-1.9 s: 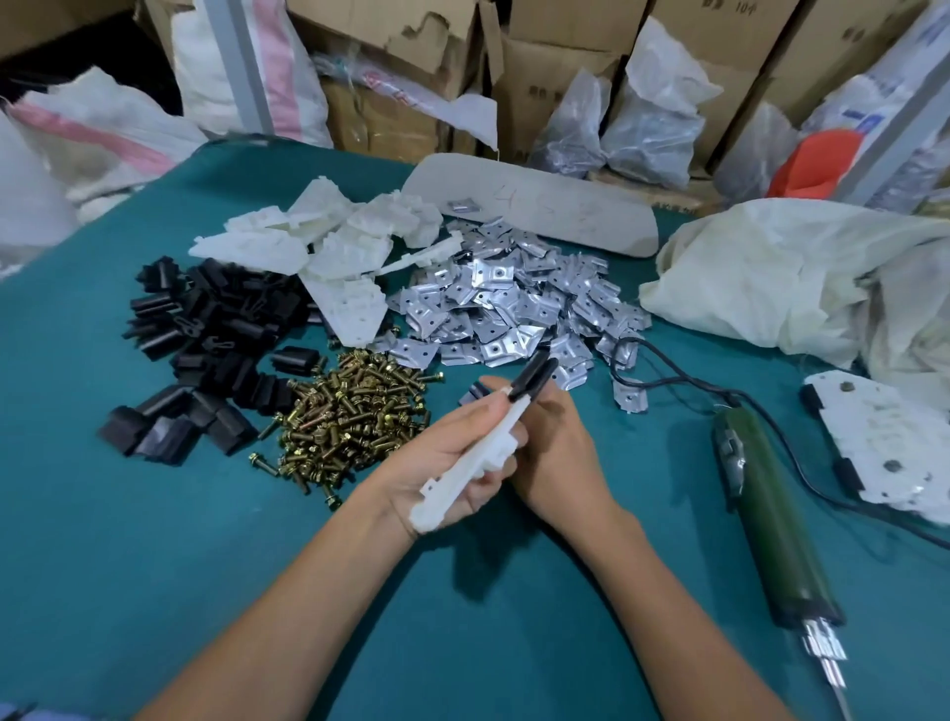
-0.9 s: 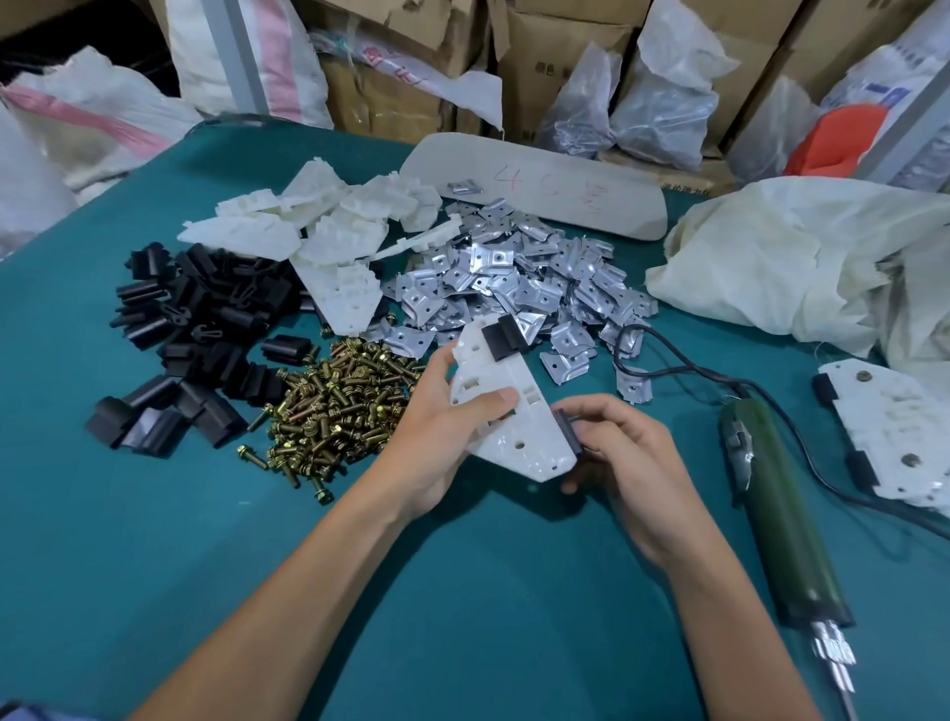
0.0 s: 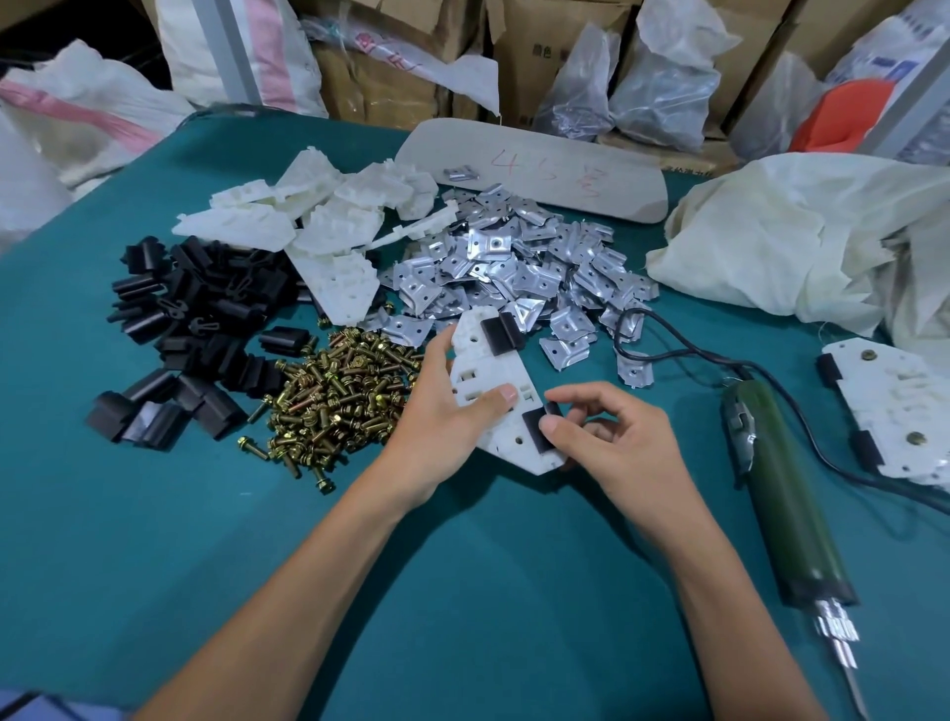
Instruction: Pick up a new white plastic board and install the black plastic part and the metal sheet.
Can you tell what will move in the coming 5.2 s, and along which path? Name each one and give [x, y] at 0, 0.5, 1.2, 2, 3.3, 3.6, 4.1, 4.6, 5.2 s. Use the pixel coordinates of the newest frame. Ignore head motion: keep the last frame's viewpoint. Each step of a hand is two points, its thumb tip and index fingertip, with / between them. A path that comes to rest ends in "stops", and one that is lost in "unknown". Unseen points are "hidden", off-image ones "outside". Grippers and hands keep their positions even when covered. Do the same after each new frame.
white plastic board: [499, 392] [516, 428] [528, 482] [518, 488] [518, 488] [518, 488] [523, 484] stops
black plastic clip: [502, 333] [537, 367] [572, 435] hidden [573, 437] [570, 433] [567, 423] [566, 415] [565, 415]
black plastic clip: [543, 427] [550, 477] [535, 531] [537, 532] [537, 532] [537, 532] [544, 530] stops
silver metal sheet: [635, 372] [635, 372] [635, 370] [646, 441] [551, 425] [552, 420] [551, 415] [545, 409] [545, 407]
left hand: [509, 393]/[472, 328] [528, 409]/[497, 340] [528, 413]/[526, 403] [583, 469]/[637, 376] [559, 453]/[552, 402] [556, 441]/[553, 394] [563, 443]/[551, 392] stops
right hand: [541, 423]/[544, 399] [581, 389]/[576, 399] [614, 366]/[655, 355] [619, 410]/[531, 376] [586, 429]/[580, 420] [579, 437]/[574, 421] [566, 426]/[571, 412] [561, 422]/[568, 403] [557, 413]/[568, 402]

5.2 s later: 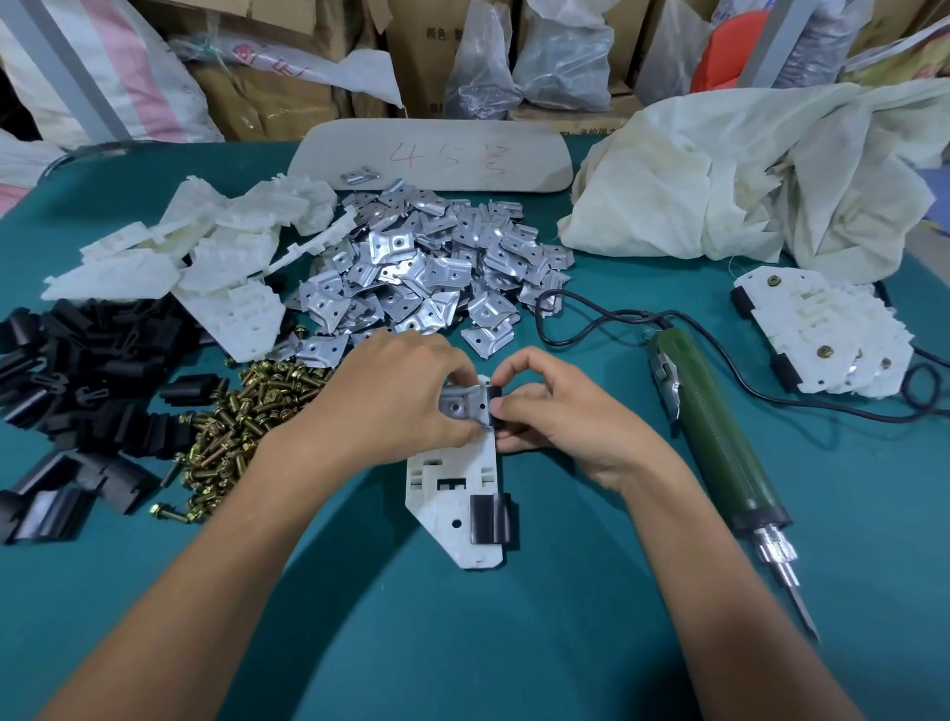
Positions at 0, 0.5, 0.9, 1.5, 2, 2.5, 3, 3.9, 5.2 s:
white plastic board: [454, 480] [460, 431] [456, 430] [446, 440] [436, 433] [450, 425] [448, 425] [442, 431] [433, 432]
black plastic clip: [494, 404] [510, 367] [505, 365] [502, 371] [496, 365] [491, 359] [486, 353] stops
black plastic clip: [490, 519] [485, 481] [484, 480] [472, 493] [458, 486] [482, 475] [485, 472] [477, 478] [469, 477]
silver metal sheet: [466, 403] [480, 362] [475, 361] [466, 365] [462, 364] [479, 358] [456, 353] [455, 358] [445, 351]
left hand: [495, 426]/[475, 377] [455, 373]/[476, 392] [450, 372]/[451, 408] [437, 372]/[453, 404] [441, 370]/[447, 390] [455, 382]/[456, 389] [438, 364]/[467, 379] [432, 362]/[450, 395] [422, 352]/[463, 385]
right hand: [486, 404]/[494, 390] [502, 362]/[526, 344] [498, 358]/[514, 346] [490, 356]/[509, 347] [485, 359]/[505, 358] [487, 352]/[499, 348] [481, 350]/[496, 346] [477, 355]/[477, 337] [488, 376]/[474, 322]

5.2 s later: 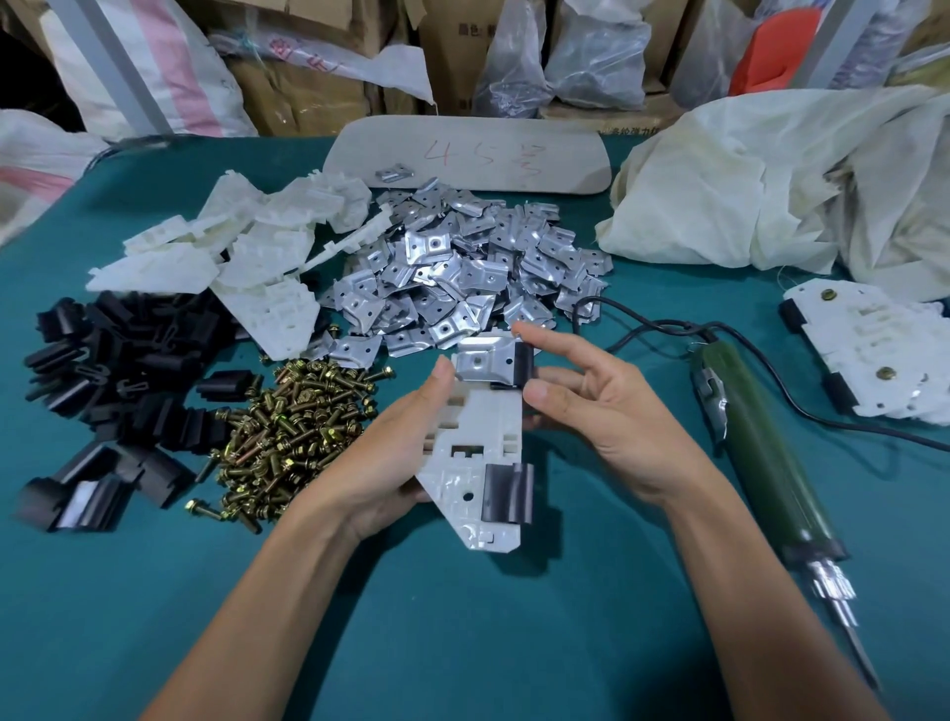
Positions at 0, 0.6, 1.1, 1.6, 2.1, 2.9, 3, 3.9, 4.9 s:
white plastic board: [475, 446] [475, 444] [480, 443] [496, 462] [502, 485] [502, 485] [502, 485] [502, 485] [484, 369]
black plastic clip: [522, 364] [524, 355] [526, 362] [541, 389] [539, 415] [539, 415] [539, 415] [539, 415] [528, 298]
black plastic clip: [508, 494] [511, 493] [515, 490] [531, 509] [537, 520] [537, 520] [537, 520] [557, 526] [538, 421]
silver metal sheet: [485, 360] [489, 357] [490, 361] [509, 390] [504, 409] [504, 409] [504, 409] [504, 409] [494, 294]
silver metal sheet: hidden hidden hidden hidden hidden [448, 397] [449, 397] [515, 517] [510, 412]
left hand: [463, 361]/[499, 393] [469, 364]/[507, 389] [471, 358]/[510, 383] [477, 367]/[472, 373] [476, 296]/[507, 257] [446, 423]/[444, 365] [447, 417]/[446, 369] [524, 548]/[502, 482] [501, 433]/[493, 358]
right hand: [529, 388]/[514, 331] [529, 374]/[521, 333] [522, 389]/[523, 344] [536, 381]/[527, 369] [540, 366]/[532, 353] [553, 362]/[544, 346] [555, 366]/[548, 349] [563, 508]/[548, 502] [526, 412]/[551, 386]

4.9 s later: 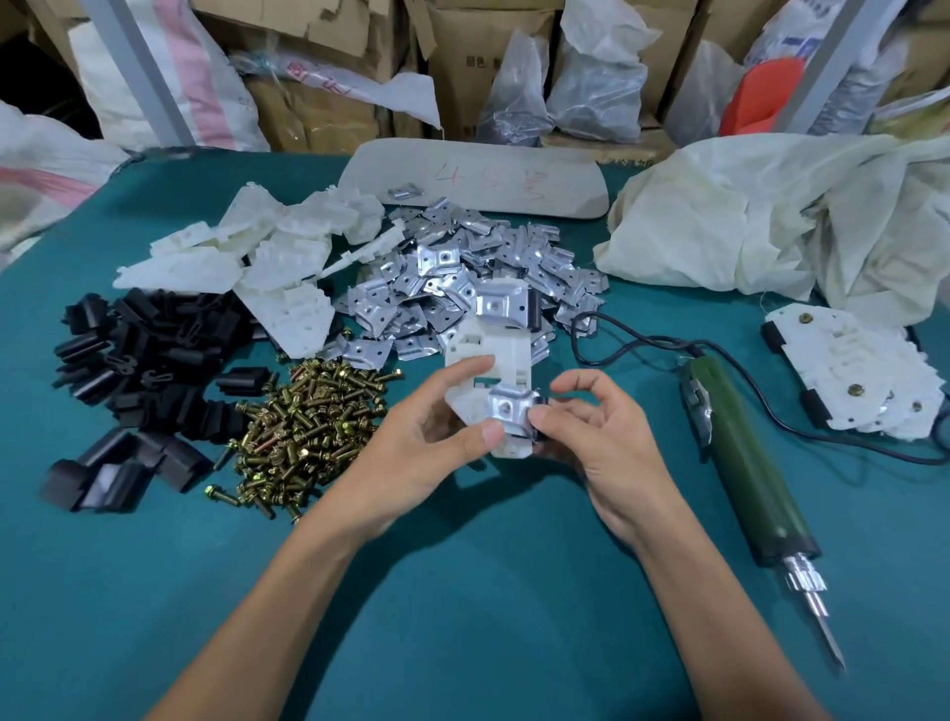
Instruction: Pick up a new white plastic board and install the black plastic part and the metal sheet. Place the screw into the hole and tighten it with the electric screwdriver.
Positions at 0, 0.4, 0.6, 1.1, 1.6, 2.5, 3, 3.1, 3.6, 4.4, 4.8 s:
white plastic board: [493, 369] [486, 377] [483, 380] [479, 376] [468, 380] [476, 388] [481, 386] [487, 386] [509, 375] [503, 472] [503, 472]
black plastic clip: [533, 308] [526, 313] [523, 314] [521, 313] [501, 320] [511, 331] [512, 334] [513, 339] [444, 416] [447, 511] [447, 511]
black plastic clip: [540, 416] [536, 419] [532, 420] [527, 415] [515, 408] [522, 415] [531, 410] [545, 401] [559, 398] [567, 507] [567, 507]
silver metal sheet: [502, 303] [497, 309] [493, 311] [490, 309] [472, 322] [482, 330] [484, 333] [485, 336] hidden hidden hidden
silver metal sheet: [514, 410] [506, 420] [501, 424] [492, 420] [479, 409] [484, 417] [495, 411] [506, 400] hidden hidden hidden
left hand: [507, 427]/[500, 360] [500, 455]/[489, 373] [497, 462]/[492, 386] [465, 401]/[447, 332] [444, 406]/[462, 376] [448, 410]/[468, 383] [450, 407]/[461, 383] [454, 410]/[455, 374] [478, 359]/[486, 342] [423, 384]/[426, 395] [383, 379]/[367, 381]
right hand: [528, 412]/[551, 388] [527, 418]/[540, 393] [523, 419]/[535, 395] [515, 421]/[523, 398] [510, 447]/[513, 385] [514, 445]/[512, 386] [527, 438]/[519, 386] [538, 429]/[530, 382] [603, 376]/[538, 407] [568, 392]/[558, 390] [569, 393]/[557, 389]

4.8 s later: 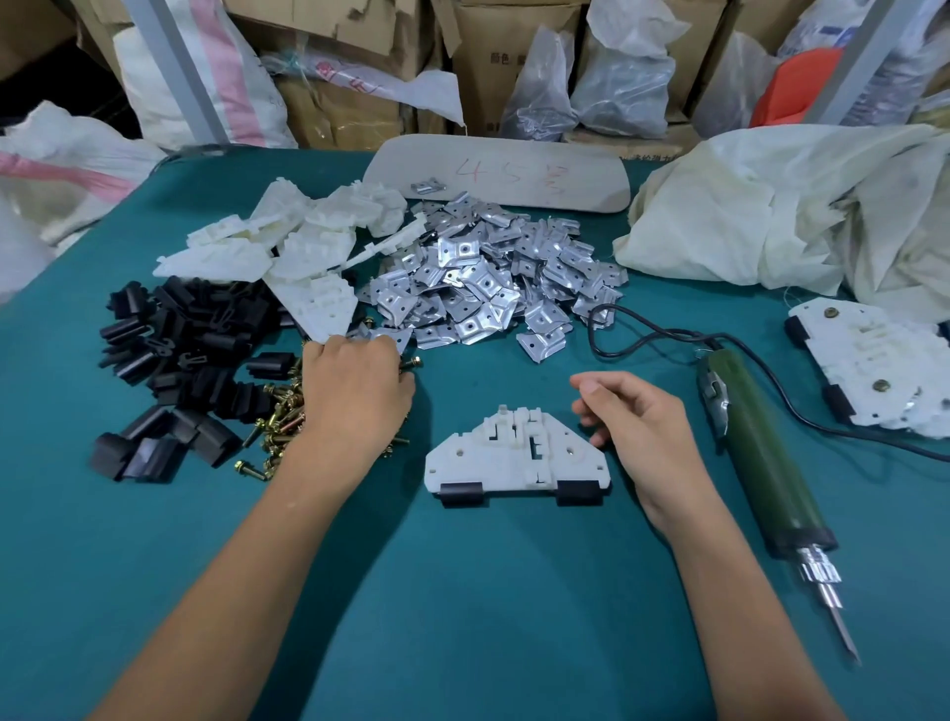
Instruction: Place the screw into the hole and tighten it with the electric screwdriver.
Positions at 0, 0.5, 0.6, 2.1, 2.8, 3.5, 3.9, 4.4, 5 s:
left hand: [404, 366]/[388, 368] [439, 365]/[439, 368] [480, 378]/[480, 383] [449, 433]/[444, 406] [473, 435]/[471, 413] [471, 453]/[479, 436] [472, 460]/[475, 424] [457, 454]/[474, 426] [462, 458]/[481, 422]
right hand: [584, 382]/[572, 378] [585, 382]/[574, 379] [583, 382]/[577, 377] [567, 448]/[559, 439] [567, 450]/[564, 444] [559, 462]/[567, 442] stops

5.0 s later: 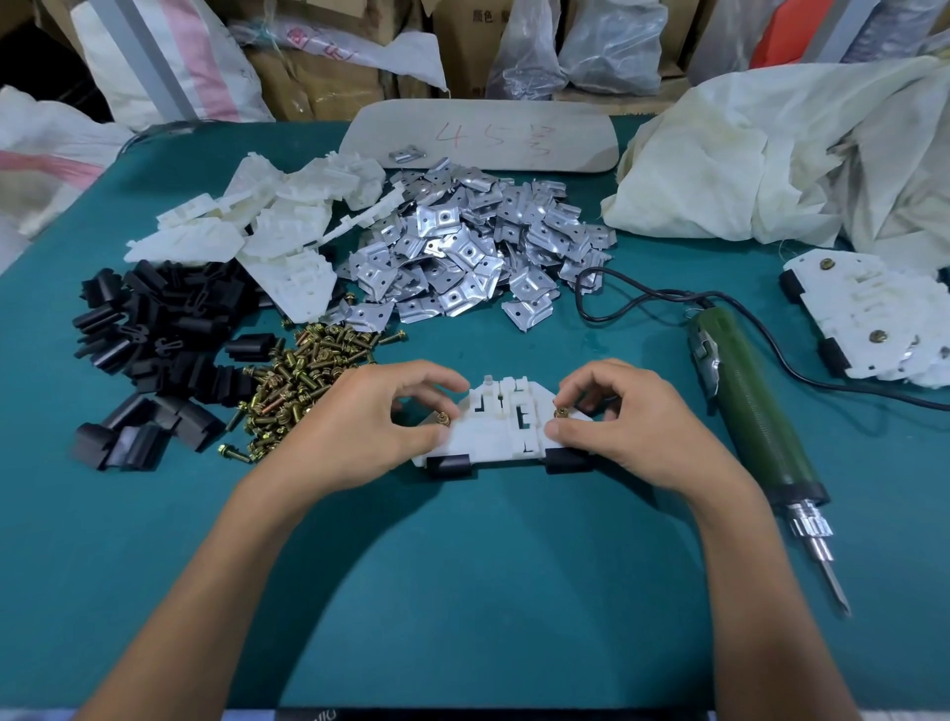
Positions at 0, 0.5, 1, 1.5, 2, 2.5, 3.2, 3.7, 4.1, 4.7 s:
green electric screwdriver: [756, 410] [756, 410] [756, 410] [749, 409] [747, 389] [785, 215] [671, 197] [661, 191] [666, 196] [644, 195]
left hand: [447, 431]/[465, 393] [467, 421]/[473, 381] [534, 467]/[520, 362] [535, 468]/[520, 364] [534, 467]/[519, 365] [537, 472]/[518, 362] [537, 469]/[519, 364] stops
right hand: [548, 428]/[559, 411] [547, 428]/[557, 413] [602, 386]/[635, 408] [709, 403]/[743, 407] [802, 319]/[717, 355] [705, 204]/[689, 251] [563, 224]/[584, 256] [562, 244]/[576, 276] [574, 251]/[581, 273] [544, 223]/[571, 259]

